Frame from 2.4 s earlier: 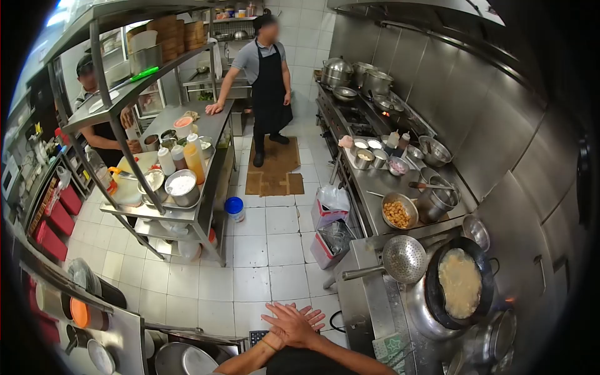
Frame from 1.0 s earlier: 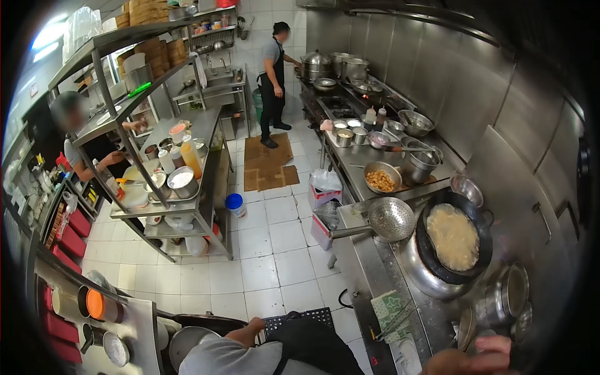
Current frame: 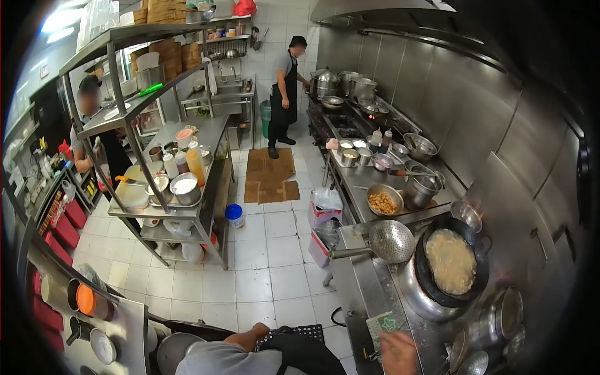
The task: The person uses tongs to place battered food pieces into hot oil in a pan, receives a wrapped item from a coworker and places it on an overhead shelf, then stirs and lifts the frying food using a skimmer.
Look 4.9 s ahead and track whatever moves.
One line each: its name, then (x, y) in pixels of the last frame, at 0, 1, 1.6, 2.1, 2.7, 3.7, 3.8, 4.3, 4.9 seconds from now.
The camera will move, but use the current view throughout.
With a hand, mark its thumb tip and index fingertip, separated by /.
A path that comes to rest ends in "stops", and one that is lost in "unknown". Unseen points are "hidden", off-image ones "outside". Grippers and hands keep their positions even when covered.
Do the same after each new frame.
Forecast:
brown wrapped bundle: hidden (298, 100) (298, 100) (298, 100) (298, 100) (219, 274) (221, 280) (212, 329) outside
left hand: (263, 336)/(263, 335) (268, 332)/(267, 336) (268, 333)/(268, 334) (262, 334)/(263, 332) (267, 270)/(270, 269) (206, 265)/(220, 269) (210, 272)/(222, 275) (201, 325)/(221, 315) (189, 367)/(206, 351)
right hand: (388, 344)/(385, 335) (339, 344)/(337, 339) (335, 340)/(334, 335) (335, 339)/(333, 334) (331, 337)/(329, 332) (241, 288)/(242, 285) (239, 288)/(241, 287) (248, 330)/(244, 329) (259, 357)/(256, 355)

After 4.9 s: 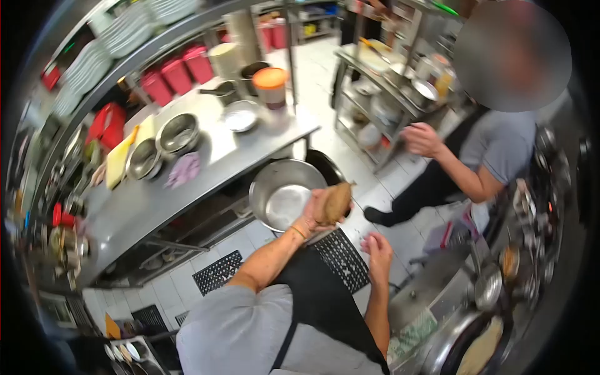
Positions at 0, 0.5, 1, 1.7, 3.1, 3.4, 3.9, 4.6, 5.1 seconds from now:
brown wrapped bundle: (335, 203) (274, 248) (298, 261) (340, 268) (289, 245) (299, 241) (361, 256) (420, 239) (453, 202)
left hand: (324, 188)/(352, 193) (271, 235)/(290, 232) (308, 246)/(310, 247) (349, 264)/(347, 259) (302, 238)/(304, 229) (303, 247)/(308, 235) (351, 252)/(357, 248) (420, 238)/(416, 237) (443, 197)/(436, 204)
right hand: (374, 239)/(371, 236) (301, 240)/(301, 229) (302, 244)/(300, 234) (351, 258)/(354, 243) (300, 227)/(291, 218) (304, 236)/(304, 220) (355, 250)/(357, 240) (403, 246)/(426, 238) (457, 203)/(454, 201)

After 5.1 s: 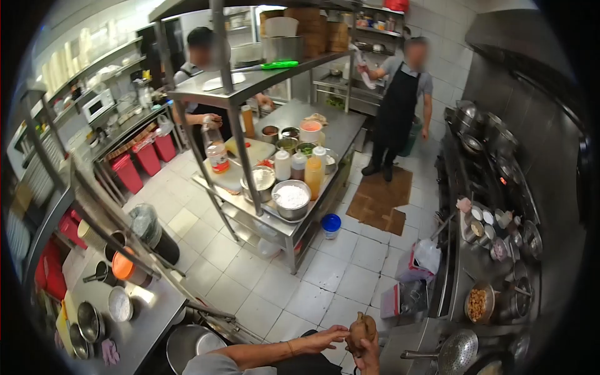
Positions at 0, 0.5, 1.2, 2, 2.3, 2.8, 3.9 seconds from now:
brown wrapped bundle: (362, 334) (366, 295) (269, 64) (256, 65) (257, 62) (254, 73) hidden
small brown wrapped piece: hidden hidden hidden hidden hidden (337, 217) outside
left hand: (346, 332)/(346, 331) (261, 197)/(250, 185) (247, 135)/(237, 129) (250, 137)/(239, 131) (248, 136)/(238, 131) (249, 138)/(237, 132) outside
right hand: (362, 341)/(366, 324) (367, 303)/(368, 282) (260, 75)/(273, 54) (244, 68)/(259, 52) (249, 57)/(260, 45) (351, 213)/(339, 207) outside

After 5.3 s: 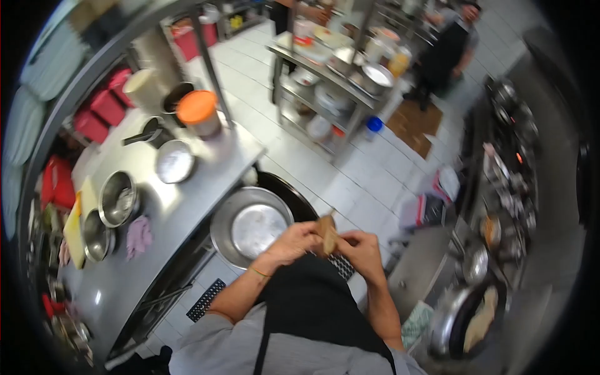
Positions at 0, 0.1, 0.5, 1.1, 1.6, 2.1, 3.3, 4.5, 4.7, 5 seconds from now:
small brown wrapped piece: (325, 235) (328, 238) (240, 220) (19, 208) hidden hidden hidden hidden hidden hidden
left hand: (322, 241)/(329, 235) (319, 240)/(326, 234) (247, 222)/(251, 199) (44, 194)/(26, 187) unknown
right hand: (337, 241)/(337, 240) (336, 239)/(335, 240) (336, 227)/(329, 219) (334, 239)/(328, 235) (317, 237)/(313, 235) unknown

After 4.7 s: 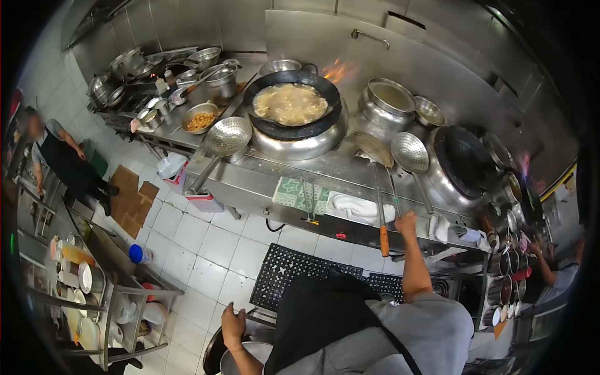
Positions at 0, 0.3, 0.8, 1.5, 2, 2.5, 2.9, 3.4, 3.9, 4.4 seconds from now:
mesh skimmer with green handle: (373, 149) (376, 150) (389, 111) (394, 44) (297, 74) (298, 71) (285, 84) (294, 82) (292, 71) (308, 83)
left hand: (243, 311)/(231, 303) (267, 300)/(257, 292) (285, 313)/(274, 309) (297, 337)/(291, 336) (273, 319)/(272, 317) (300, 342)/(302, 342) (285, 324)/(287, 321) (307, 342)/(304, 343) (285, 322)/(286, 319) (283, 329)/(286, 327)
right hand: (398, 219)/(407, 214) (400, 217)/(405, 208) (411, 174)/(410, 165) (403, 114)/(401, 106) (332, 120)/(327, 112) (325, 108)/(322, 103) (320, 118)/(317, 119) (333, 135)/(328, 133) (331, 136)/(326, 132) (332, 118)/(329, 121)

